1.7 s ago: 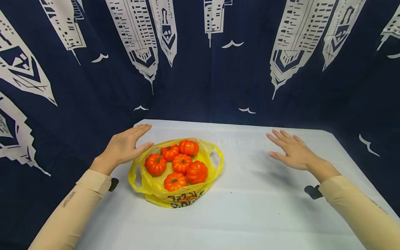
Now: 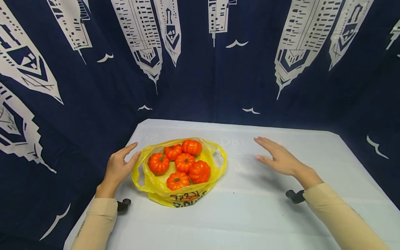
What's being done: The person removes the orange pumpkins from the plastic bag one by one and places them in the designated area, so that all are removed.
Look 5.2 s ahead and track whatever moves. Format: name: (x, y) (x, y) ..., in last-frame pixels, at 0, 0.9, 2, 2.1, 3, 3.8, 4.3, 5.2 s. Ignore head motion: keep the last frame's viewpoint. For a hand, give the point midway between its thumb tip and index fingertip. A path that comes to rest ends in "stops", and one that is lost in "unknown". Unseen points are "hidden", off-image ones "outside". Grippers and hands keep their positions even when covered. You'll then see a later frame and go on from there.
left hand: (142, 148) (143, 154) (142, 157) stops
right hand: (259, 148) (243, 152) (223, 158) (222, 158) (214, 158) (210, 161) (207, 163) (205, 165)

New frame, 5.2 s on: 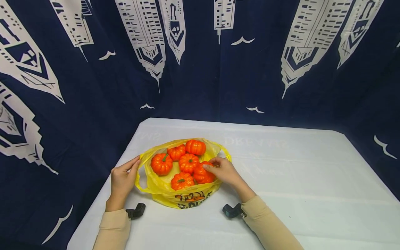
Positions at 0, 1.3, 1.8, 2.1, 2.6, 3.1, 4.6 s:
small orange pumpkin: (204, 173) (206, 178) (209, 174) (213, 169) (220, 161) (228, 155) (245, 147)
right hand: (210, 166) (212, 175) (215, 171) (220, 165) (228, 159) (236, 154) (255, 149)

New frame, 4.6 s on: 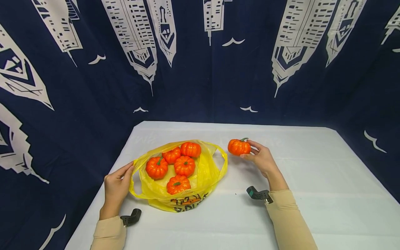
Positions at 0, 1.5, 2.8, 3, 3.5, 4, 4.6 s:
right hand: (249, 148) (251, 153) (235, 151) (228, 159) (210, 158) (200, 149) (196, 148)

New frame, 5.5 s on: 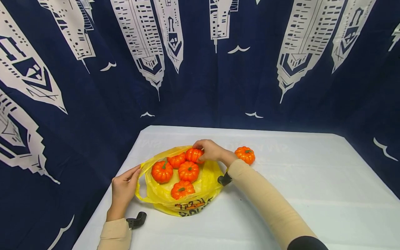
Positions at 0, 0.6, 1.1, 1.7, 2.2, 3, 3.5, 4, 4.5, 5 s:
small orange pumpkin: (194, 156) (196, 156) (197, 157) (198, 157) (202, 152) (206, 146) (218, 144) (238, 142) (251, 142) (260, 145)
right hand: (200, 155) (201, 154) (202, 156) (201, 156) (205, 151) (215, 143) (228, 141) (249, 140) (264, 141) (272, 144)

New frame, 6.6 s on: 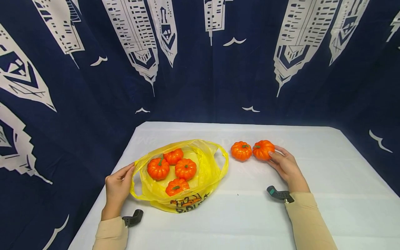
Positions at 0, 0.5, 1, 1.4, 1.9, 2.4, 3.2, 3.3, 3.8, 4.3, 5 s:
right hand: (273, 148) (276, 150) (278, 152) (279, 154) (280, 155) (284, 155) (257, 160) (253, 159) (236, 158) (222, 159) (206, 158)

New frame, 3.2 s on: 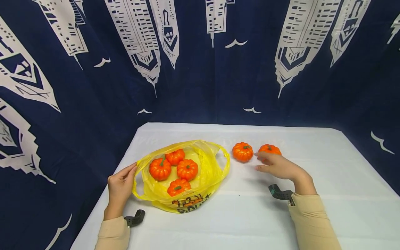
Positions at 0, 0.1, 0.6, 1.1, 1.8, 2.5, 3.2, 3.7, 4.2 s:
right hand: (258, 161) (254, 159) (237, 159) (223, 159) (207, 158) (197, 161) (194, 162) (193, 165) (192, 166)

